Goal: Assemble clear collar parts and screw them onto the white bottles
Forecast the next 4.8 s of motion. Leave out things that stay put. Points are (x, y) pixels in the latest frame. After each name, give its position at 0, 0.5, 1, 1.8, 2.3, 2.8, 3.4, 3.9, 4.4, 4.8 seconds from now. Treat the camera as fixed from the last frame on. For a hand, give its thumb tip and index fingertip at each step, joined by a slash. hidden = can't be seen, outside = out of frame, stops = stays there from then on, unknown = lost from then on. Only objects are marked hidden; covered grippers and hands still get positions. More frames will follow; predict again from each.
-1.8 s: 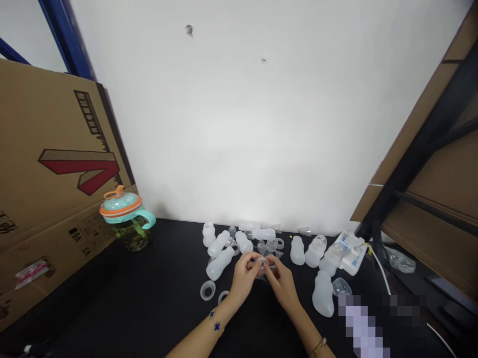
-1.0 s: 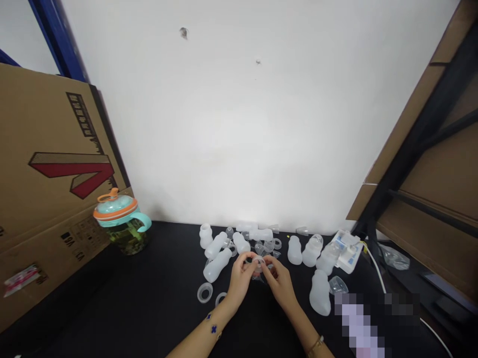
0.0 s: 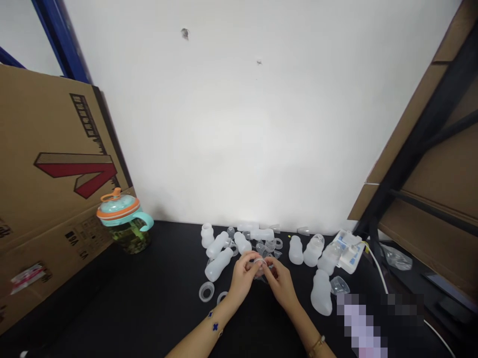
right hand: (263, 264)/(260, 266) (264, 262)/(261, 262) (264, 263)/(261, 261) (264, 263)/(259, 260) (264, 264)/(258, 260) (264, 264)/(257, 260) (263, 264)/(257, 256) (263, 264)/(257, 259) (262, 265)/(256, 260) (263, 264)/(258, 256)

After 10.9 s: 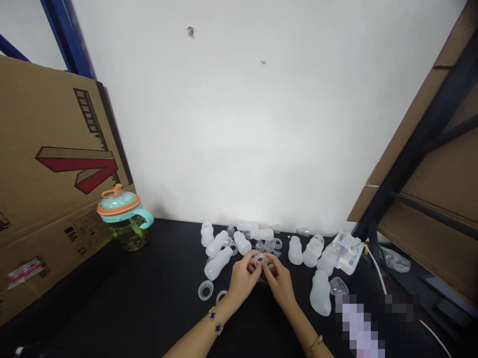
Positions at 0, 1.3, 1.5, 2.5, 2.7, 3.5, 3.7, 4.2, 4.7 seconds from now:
left hand: (261, 263)/(262, 257) (262, 265)/(262, 259) (262, 264)/(263, 260) (261, 265)/(263, 258) (259, 262)/(259, 251) (262, 261)/(263, 266) (262, 261)/(263, 266) (261, 261)/(260, 271) (260, 263)/(258, 271)
right hand: (264, 263)/(262, 257) (264, 263)/(261, 257) (264, 263)/(261, 257) (264, 263)/(262, 258) (264, 263)/(264, 260) (264, 262)/(261, 261) (264, 262)/(261, 262) (264, 263)/(262, 268) (263, 263)/(261, 261)

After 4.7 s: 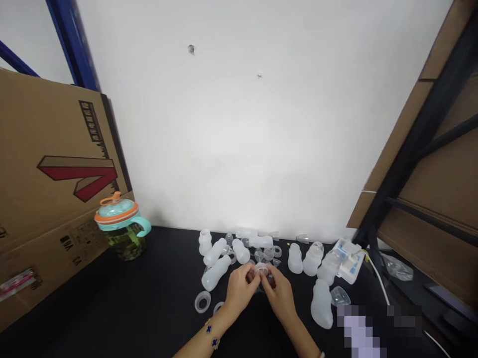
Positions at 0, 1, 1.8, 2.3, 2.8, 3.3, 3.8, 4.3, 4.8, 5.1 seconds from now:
right hand: (262, 272)/(260, 269) (261, 272)/(259, 274) (261, 272)/(259, 271) (264, 270)/(261, 269) (262, 272)/(258, 271) (261, 272)/(259, 275) (261, 272)/(258, 276) stops

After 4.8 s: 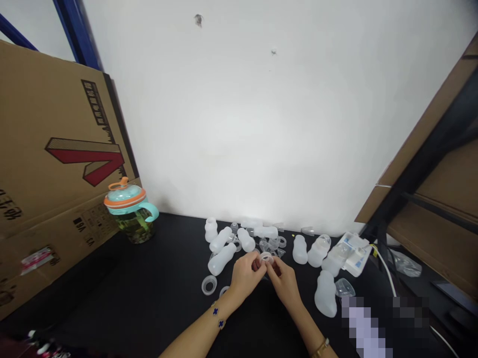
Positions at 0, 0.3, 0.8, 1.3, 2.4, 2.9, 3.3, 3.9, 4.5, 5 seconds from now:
left hand: (264, 261)/(261, 269) (264, 261)/(260, 269) (264, 261)/(260, 270) (263, 262)/(260, 274) (264, 261)/(262, 271) (266, 258)/(268, 249) (264, 255)/(268, 257) stops
right hand: (266, 261)/(265, 267) (267, 261)/(264, 268) (267, 261)/(266, 269) (269, 259)/(267, 259) (268, 262)/(267, 265) (267, 262)/(266, 261) (260, 267)/(263, 256) stops

